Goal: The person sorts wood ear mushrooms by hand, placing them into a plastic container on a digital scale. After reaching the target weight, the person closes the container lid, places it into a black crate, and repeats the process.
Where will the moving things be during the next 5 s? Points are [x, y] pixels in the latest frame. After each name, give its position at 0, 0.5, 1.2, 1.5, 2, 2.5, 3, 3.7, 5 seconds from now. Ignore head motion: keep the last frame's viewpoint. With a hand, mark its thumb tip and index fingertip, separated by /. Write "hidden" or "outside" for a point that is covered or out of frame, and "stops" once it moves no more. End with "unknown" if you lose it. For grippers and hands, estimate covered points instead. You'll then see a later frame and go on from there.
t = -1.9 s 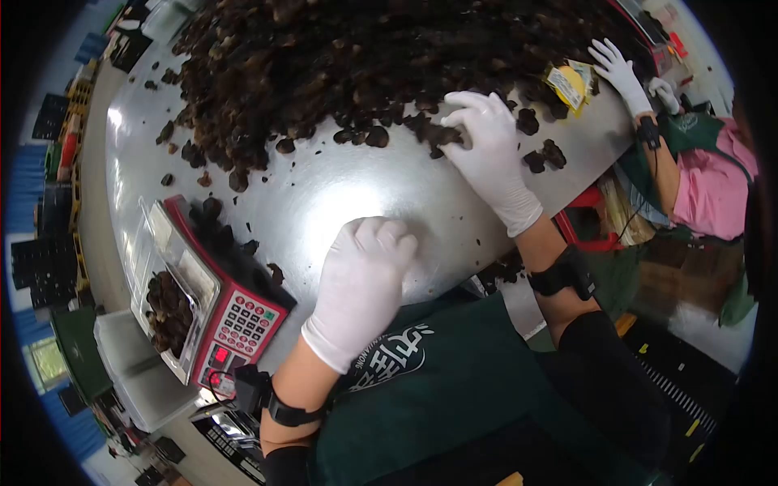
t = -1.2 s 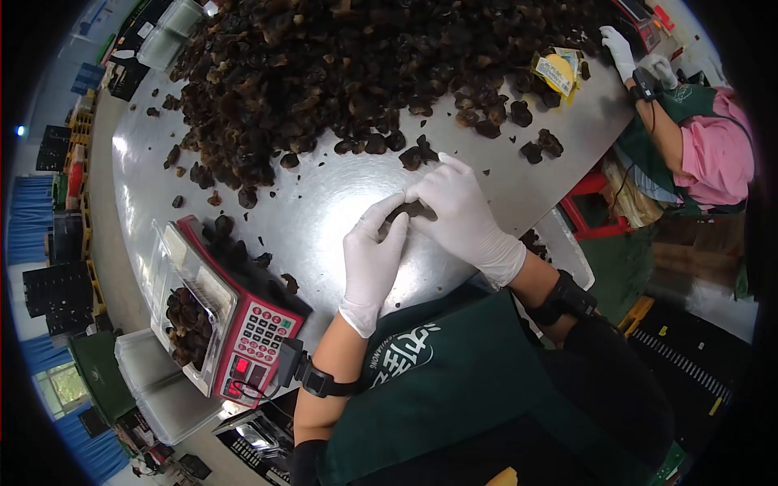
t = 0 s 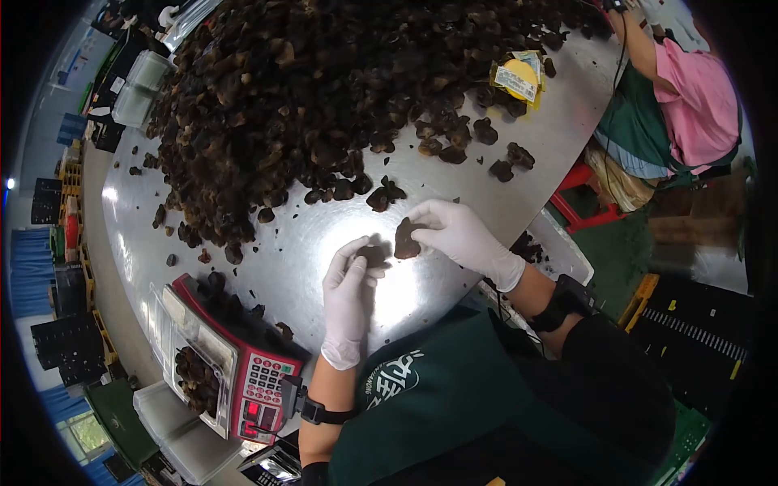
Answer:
small bunch of wood ear mushrooms: [391, 247] [401, 243] [407, 262] [381, 267] [327, 287] [326, 281] [317, 310] [303, 310] hidden
left hand: [368, 258]/[368, 238] [406, 248]/[412, 247] [409, 259]/[411, 243] [382, 277]/[389, 243] [331, 273]/[334, 265] [329, 270]/[332, 261] [323, 300]/[323, 287] [307, 302]/[300, 289] [308, 324]/[296, 313]
right hand: [413, 235]/[404, 221] [417, 235]/[415, 232] [490, 175]/[493, 148] [414, 140]/[413, 113] [290, 130]/[285, 87] [325, 239]/[300, 206] [274, 234]/[253, 200] [380, 266]/[363, 234] [292, 242]/[285, 239]

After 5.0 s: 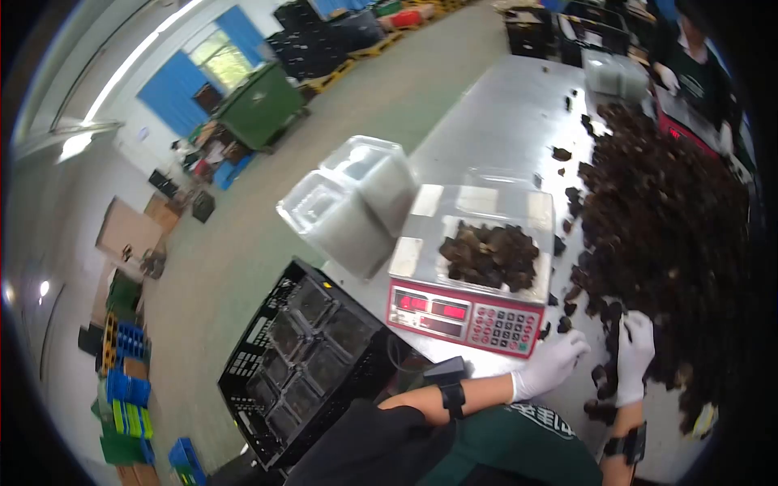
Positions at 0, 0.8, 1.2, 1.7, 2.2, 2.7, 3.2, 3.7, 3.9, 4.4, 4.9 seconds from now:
small bunch of wood ear mushrooms: hidden [550, 348] [462, 231] hidden hidden hidden hidden hidden hidden hidden hidden
handful of wood ear mushrooms: [614, 326] [633, 324] [624, 320] [597, 317] [609, 319] hidden hidden hidden hidden hidden hidden
left hand: [571, 358]/[584, 348] [541, 351]/[557, 336] [464, 229]/[471, 210] [563, 314]/[582, 279] [583, 345]/[592, 333] [533, 327]/[552, 294] [480, 250]/[481, 239] [438, 191]/[442, 185] [433, 184]/[436, 180] [474, 184]/[459, 160] [456, 158]/[450, 133]
right hand: [625, 325]/[626, 319] [642, 309]/[633, 288] [633, 299]/[617, 285] [603, 291]/[586, 290] [616, 320]/[618, 313] [575, 308]/[567, 298] [549, 282]/[544, 288] [482, 376]/[479, 372] [507, 386]/[507, 378] [537, 319]/[544, 318] [548, 350]/[553, 344]

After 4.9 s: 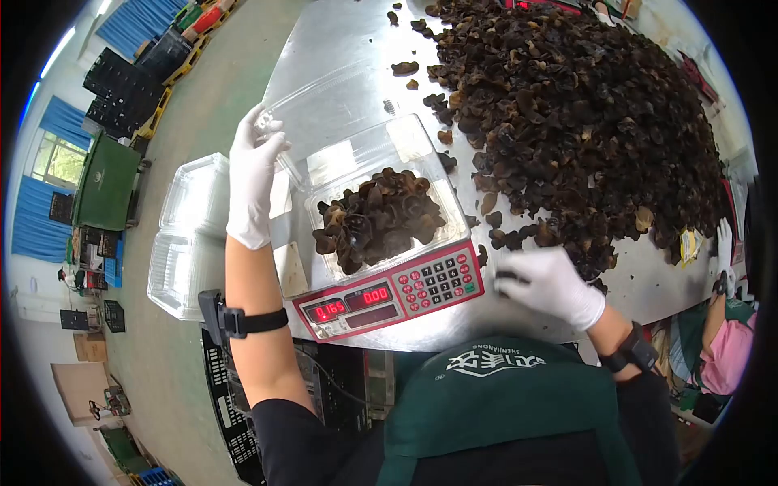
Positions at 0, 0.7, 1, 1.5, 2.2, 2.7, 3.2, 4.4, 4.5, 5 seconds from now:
clear plastic clamshell container: [374, 207] [379, 217] [379, 213] [415, 233] [435, 240] [402, 370] [247, 440] hidden hidden hidden
left hand: [281, 133]/[265, 107] [303, 246]/[310, 220] [329, 274]/[306, 236] [378, 299]/[349, 262] [390, 333]/[338, 295] [353, 462]/[331, 392] [250, 458]/[244, 448] [205, 218]/[205, 184] [276, 218]/[275, 196] [449, 252]/[451, 213]
right hand: [501, 282]/[503, 274] [473, 196]/[472, 215] [446, 222]/[459, 238] [490, 239]/[502, 262] [506, 258]/[505, 273] [402, 316]/[422, 337] [495, 265]/[486, 287] [624, 283]/[622, 282] [640, 261]/[637, 258] [634, 146]/[635, 143]

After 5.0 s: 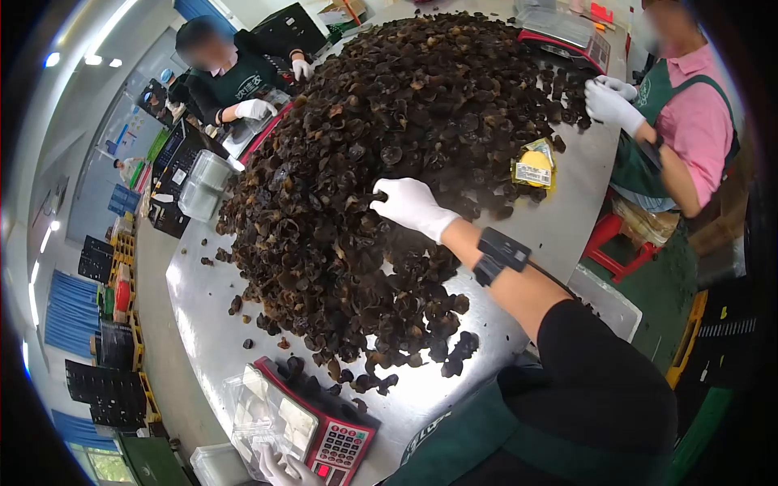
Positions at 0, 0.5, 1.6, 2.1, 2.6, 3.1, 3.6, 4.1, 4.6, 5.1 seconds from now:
small bunch of wood ear mushrooms: hidden hidden [383, 360] [391, 406] [391, 392] [359, 360] [350, 319] [344, 282] [296, 413] [246, 463]
handful of wood ear mushrooms: hidden hidden hidden hidden hidden hidden hidden [404, 229] [382, 306] [286, 397]
left hand: [284, 457]/[262, 446] [395, 356]/[373, 329] [381, 362]/[376, 345] [392, 404]/[387, 386] [397, 391]/[394, 377] [364, 357]/[359, 342] [347, 255]/[341, 233] [341, 287]/[338, 274] [298, 415]/[287, 394] [251, 465]/[237, 454]
right hand: [373, 208]/[379, 194] [413, 263]/[413, 279] [563, 297]/[557, 305] [438, 298]/[432, 292] [404, 347]/[377, 326] [408, 304]/[405, 301] [417, 247]/[412, 229] [392, 235]/[390, 223] [350, 290]/[340, 303] [243, 401]/[248, 406]

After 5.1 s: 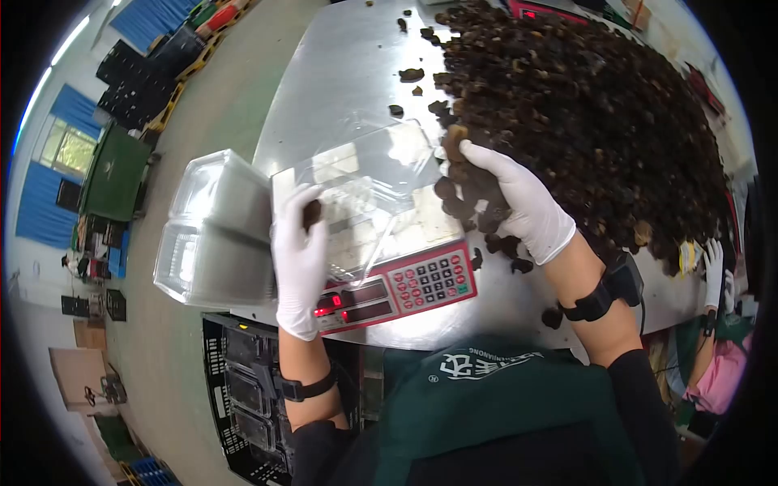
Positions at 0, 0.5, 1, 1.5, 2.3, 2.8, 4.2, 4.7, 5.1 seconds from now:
clear plastic clamshell container: [362, 204] [371, 199] [377, 197] [396, 185] [393, 197] [393, 197] [400, 202] [416, 193] [414, 193]
handful of wood ear mushrooms: [472, 188] [338, 220] [379, 209] [379, 209] [379, 209] [379, 209] hidden hidden hidden
left hand: [314, 222]/[314, 193] [318, 258]/[307, 225] [332, 235]/[325, 205] [404, 201]/[403, 189] [561, 339]/[575, 324] [480, 308]/[499, 287] [373, 253]/[341, 201] [427, 222]/[427, 187] [418, 216]/[412, 177]
right hand: [465, 143]/[447, 154] [327, 204]/[330, 198] [544, 197]/[533, 184] [556, 320]/[557, 297] [601, 296]/[618, 254] [590, 254]/[593, 248] [552, 180]/[543, 155] [595, 269]/[618, 230] [577, 221]/[580, 194]

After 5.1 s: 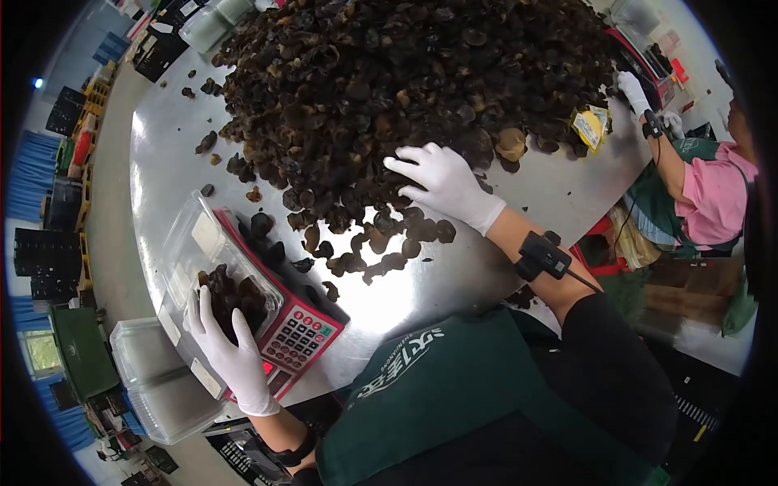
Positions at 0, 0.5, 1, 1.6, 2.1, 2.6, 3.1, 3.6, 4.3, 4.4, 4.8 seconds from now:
clear plastic clamshell container: [226, 287] [224, 293] [224, 293] [202, 302] [208, 312] [208, 312] [218, 299] [213, 301] [206, 311] stops
handful of wood ear mushrooms: hidden [423, 165] [350, 186] [207, 325] hidden hidden hidden hidden hidden hidden hidden
wood ear mushroom piece: hidden hidden hidden hidden hidden hidden hidden [328, 211] [273, 244] [264, 255] [230, 303]
left hand: [230, 314]/[203, 289] [201, 360]/[170, 341] [202, 370]/[174, 354] [218, 342]/[177, 324] [170, 359]/[147, 341] [124, 334]/[110, 320] [175, 257]/[177, 251] [191, 320]/[187, 314] [186, 318]/[177, 310] [185, 318]/[177, 311] [192, 314]/[184, 310]
right hand: [409, 189]/[393, 162] [407, 144]/[406, 141] [326, 168]/[329, 184] [209, 322]/[196, 313] [175, 261]/[181, 267] [313, 182]/[312, 192] [370, 195]/[375, 211] [332, 202]/[328, 200] [279, 239]/[287, 240] [265, 250]/[273, 255] [227, 297]/[239, 293]

